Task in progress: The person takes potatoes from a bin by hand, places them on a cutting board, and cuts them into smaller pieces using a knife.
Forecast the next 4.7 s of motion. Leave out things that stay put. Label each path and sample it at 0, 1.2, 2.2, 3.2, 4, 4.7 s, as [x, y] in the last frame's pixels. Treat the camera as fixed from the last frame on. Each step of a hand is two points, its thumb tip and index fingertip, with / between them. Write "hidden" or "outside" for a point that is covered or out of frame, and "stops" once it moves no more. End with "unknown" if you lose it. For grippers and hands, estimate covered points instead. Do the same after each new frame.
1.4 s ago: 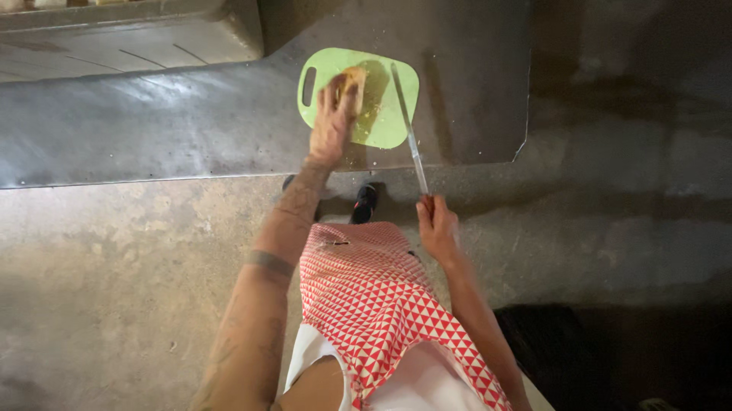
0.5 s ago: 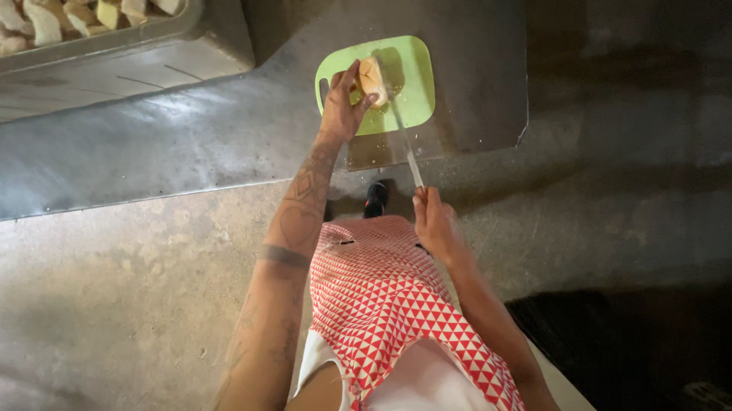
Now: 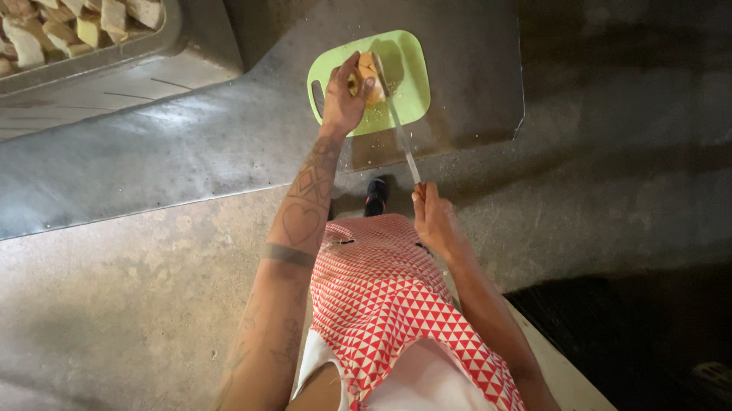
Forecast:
long knife: [400, 132] [372, 96] [421, 163] [385, 135] [411, 165] [380, 123]
tan oblong potato: [369, 78] [369, 79] [373, 108] [378, 121] [371, 105] [375, 102]
left hand: [371, 79]/[355, 51] [358, 99]/[367, 58] [371, 99]/[355, 93] [374, 115]/[386, 117] [373, 125]/[364, 98] [358, 118]/[361, 93]
right hand: [416, 194]/[421, 190] [376, 143]/[386, 140] [434, 227]/[437, 222] [392, 174]/[402, 170] [431, 228]/[435, 220] [388, 165]/[396, 164]

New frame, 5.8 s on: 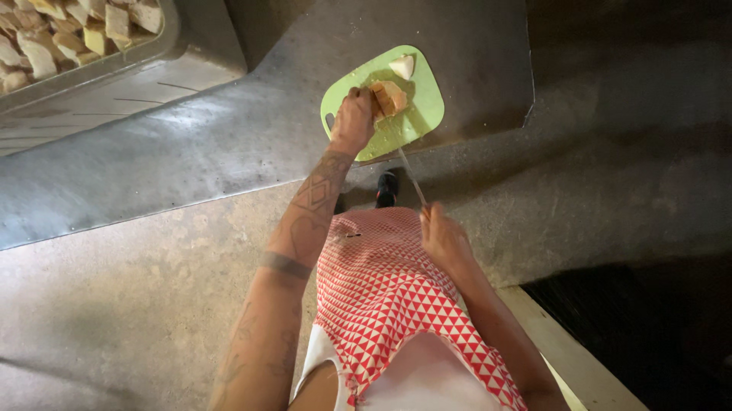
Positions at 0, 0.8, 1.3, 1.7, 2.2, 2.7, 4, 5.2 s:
long knife: [408, 169] [413, 183] [410, 166] [393, 144] [395, 161] [463, 182] [475, 165] [475, 157]
tan oblong potato: [385, 99] [389, 102] [391, 100] [392, 101] [393, 100] [389, 94] outside hidden
left hand: [366, 116]/[366, 100] [369, 119]/[370, 93] [372, 118]/[369, 96] [368, 118]/[370, 106] [366, 118]/[370, 101] [409, 122]/[389, 68] outside [391, 109]/[405, 85]
right hand: [422, 215]/[431, 212] [429, 230]/[434, 226] [430, 221]/[437, 217] [407, 189]/[414, 189] [407, 200]/[416, 197] [470, 247]/[474, 242] [468, 225]/[471, 221] [468, 217]/[473, 215]

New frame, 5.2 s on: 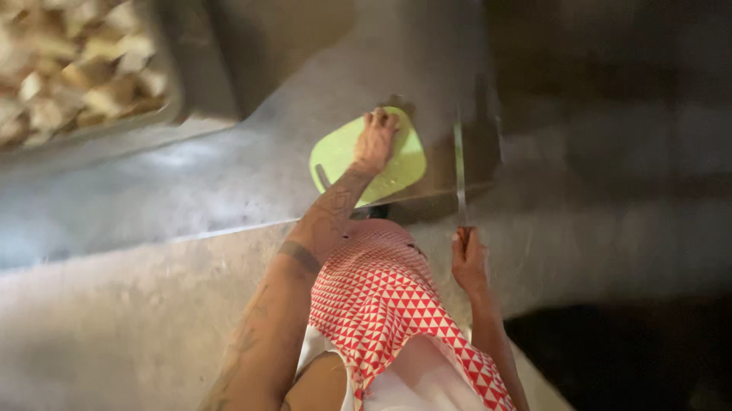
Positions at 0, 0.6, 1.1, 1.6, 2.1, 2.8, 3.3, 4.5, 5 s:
long knife: [460, 183] [436, 141] [460, 153] [461, 142] [466, 165] [419, 172] [404, 168] [390, 143] [387, 159]
round golden potato: hidden hidden hidden outside [358, 130] [383, 129] [376, 123] [384, 128] [384, 127]
left hand: [384, 139]/[396, 118] [119, 53]/[73, 5] [48, 65]/[12, 42] outside [337, 151]/[354, 108] [388, 151]/[377, 119] [376, 143]/[362, 107] [382, 137]/[376, 112] [381, 137]/[375, 111]
right hand: [456, 237]/[460, 236] [441, 200]/[451, 198] [457, 217]/[464, 221] [456, 209]/[466, 207] [458, 227]/[462, 227] [431, 225]/[436, 224] [418, 218]/[422, 216] [398, 183]/[405, 180] [390, 198]/[399, 196]

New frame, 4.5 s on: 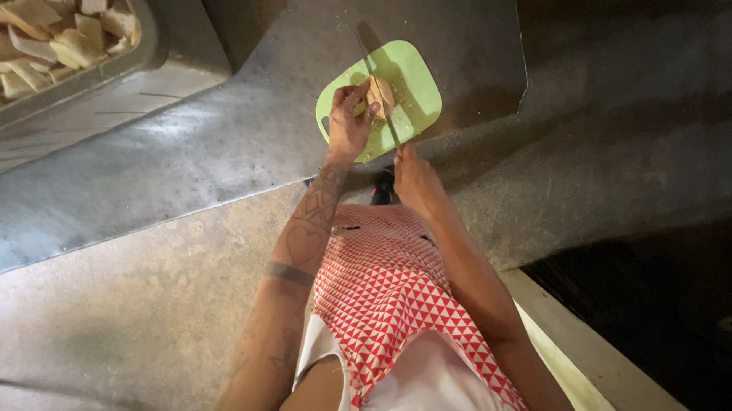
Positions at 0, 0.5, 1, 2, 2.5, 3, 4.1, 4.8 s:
long knife: [387, 114] [386, 130] [392, 151] [415, 177] [393, 142] [386, 137] [400, 152] [397, 168]
round golden potato: [379, 97] [379, 96] [368, 94] [383, 115] [384, 122] [380, 118] [374, 108] [378, 106]
left hand: [378, 108]/[369, 80] [377, 108]/[367, 79] [354, 112]/[375, 87] [367, 119]/[397, 99] [379, 113]/[391, 111] [378, 110]/[386, 108] [361, 125]/[362, 99] [360, 127]/[360, 91]
right hand: [398, 158]/[406, 153] [392, 173]/[401, 169] [409, 204]/[417, 201] [434, 227]/[441, 221] [405, 179]/[414, 175] [401, 179]/[408, 176] [418, 199]/[427, 197] [412, 216]/[420, 214]

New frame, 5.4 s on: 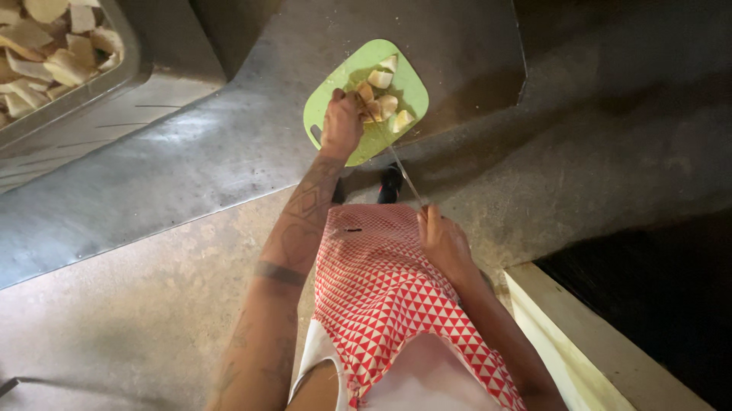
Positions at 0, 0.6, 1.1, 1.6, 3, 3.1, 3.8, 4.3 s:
long knife: [403, 169] [379, 133] [391, 158] [448, 165] [459, 149] [466, 153] [472, 130] [458, 122]
green cutting board: [366, 103] [366, 103] [366, 103] [353, 84] [360, 108] stops
round golden potato: [376, 99] [376, 96] [376, 94] [380, 75] hidden hidden hidden hidden
left hand: [355, 116]/[356, 103] [355, 117]/[357, 101] [354, 111]/[353, 84] [402, 97]/[388, 56] outside [382, 50]/[391, 5] [273, 75]/[240, 45] outside
right hand: [419, 218]/[429, 214] [393, 175]/[401, 176] [407, 206]/[417, 201] [450, 225]/[454, 222] [453, 210]/[458, 210] [457, 212]/[462, 210] [463, 190]/[469, 189] [452, 187]/[459, 188]

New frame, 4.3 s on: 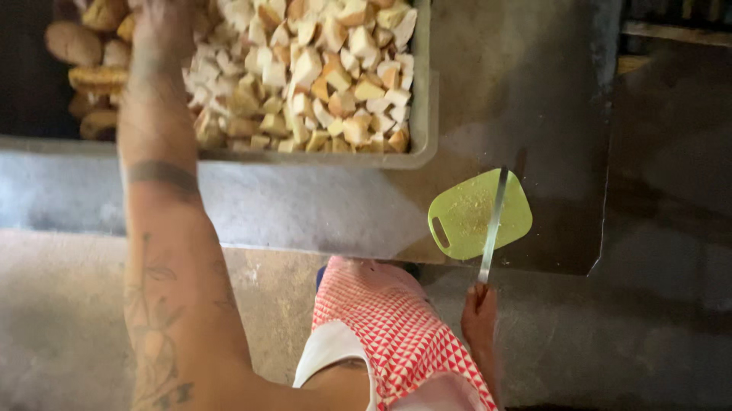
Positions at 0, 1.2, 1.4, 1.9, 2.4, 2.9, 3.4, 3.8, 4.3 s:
long knife: [492, 237] [481, 239] [458, 236] [447, 243] [435, 216] [433, 216] [432, 245] [461, 259] [446, 262]
pale round potato: hidden [439, 184] [426, 187] [429, 189] [430, 190] [432, 184] [429, 191] [431, 193] [435, 203]
left hand: [188, 19]/[195, 4] [434, 182]/[433, 163] [427, 192]/[420, 172] [425, 190]/[421, 175] [425, 188]/[425, 177] [416, 187]/[427, 168] [423, 190]/[442, 187] [441, 189]/[430, 188] [420, 196]/[459, 185]
right hand: [471, 288]/[475, 291] [470, 295]/[473, 294] [456, 291]/[462, 289] [451, 291]/[457, 289] [440, 265]/[446, 266] [433, 247]/[440, 251] [436, 289]/[444, 290] [460, 318]/[466, 312] [452, 309]/[457, 303]

